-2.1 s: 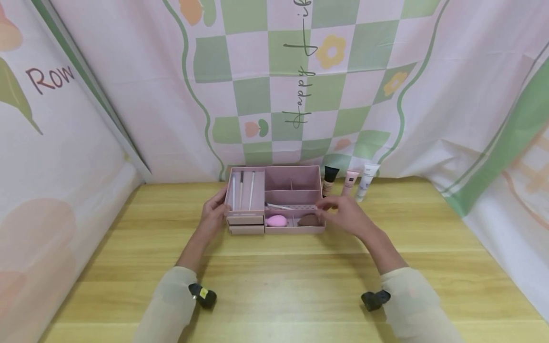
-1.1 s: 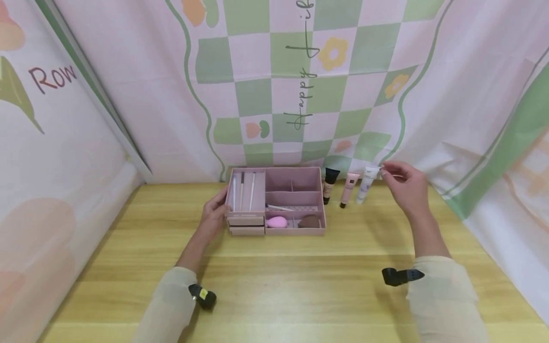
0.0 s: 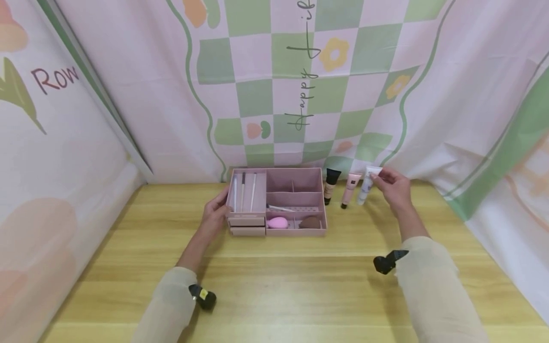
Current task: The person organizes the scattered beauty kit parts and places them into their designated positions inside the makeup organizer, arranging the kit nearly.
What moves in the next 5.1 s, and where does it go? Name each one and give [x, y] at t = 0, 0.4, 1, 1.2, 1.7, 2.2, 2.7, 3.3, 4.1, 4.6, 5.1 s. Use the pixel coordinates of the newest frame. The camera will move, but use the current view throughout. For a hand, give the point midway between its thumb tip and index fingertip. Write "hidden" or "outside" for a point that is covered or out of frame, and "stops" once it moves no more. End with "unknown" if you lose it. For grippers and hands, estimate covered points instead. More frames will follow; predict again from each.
white cosmetic tube: [367, 184] [367, 184] [369, 178] [372, 171] [379, 155] [371, 141] [345, 145] [305, 157] [289, 170] [285, 178] [285, 180]
right hand: [385, 174] [381, 173] [385, 168] [388, 160] [394, 143] [386, 129] [357, 128] [317, 144] [301, 158] [295, 171] [295, 175]

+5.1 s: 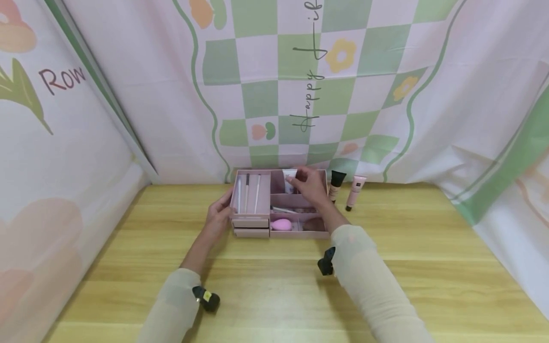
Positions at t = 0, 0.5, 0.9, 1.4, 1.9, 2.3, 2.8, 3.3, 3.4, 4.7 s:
pink cosmetic tube: [354, 192] [354, 192] [354, 192] [354, 192] [354, 192] [354, 192] [355, 194] [355, 194] [355, 193] [341, 168]
right hand: [299, 177] [301, 173] [308, 167] [342, 155] [381, 167] [375, 179] [371, 182] [371, 184] [371, 184] [359, 157]

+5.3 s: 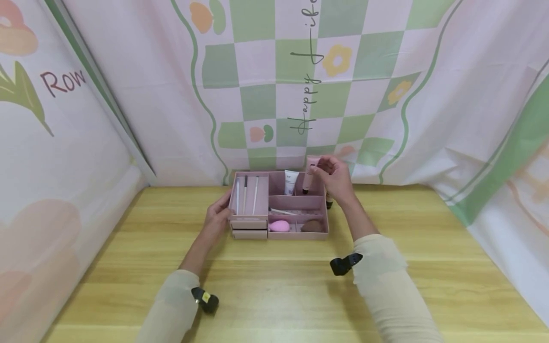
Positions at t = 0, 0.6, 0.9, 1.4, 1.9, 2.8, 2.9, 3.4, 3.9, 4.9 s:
pink cosmetic tube: [310, 176] [305, 181] [305, 182] stops
black and beige foundation tube: [329, 202] [329, 202] [329, 202] [329, 202] [329, 202] [329, 202] [329, 202] [329, 202] [329, 202] [332, 191]
right hand: [325, 165] [320, 170] [319, 171] [315, 181] [316, 179] [321, 175] [322, 175] [337, 170] [358, 168] [346, 180]

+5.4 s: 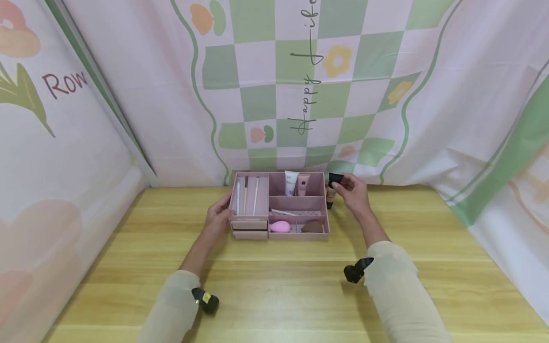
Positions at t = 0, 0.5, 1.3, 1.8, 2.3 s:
black and beige foundation tube: [332, 191] [336, 181] [333, 166] [323, 174] [321, 181]
right hand: [347, 181] [351, 171] [347, 155] [337, 162] [334, 171]

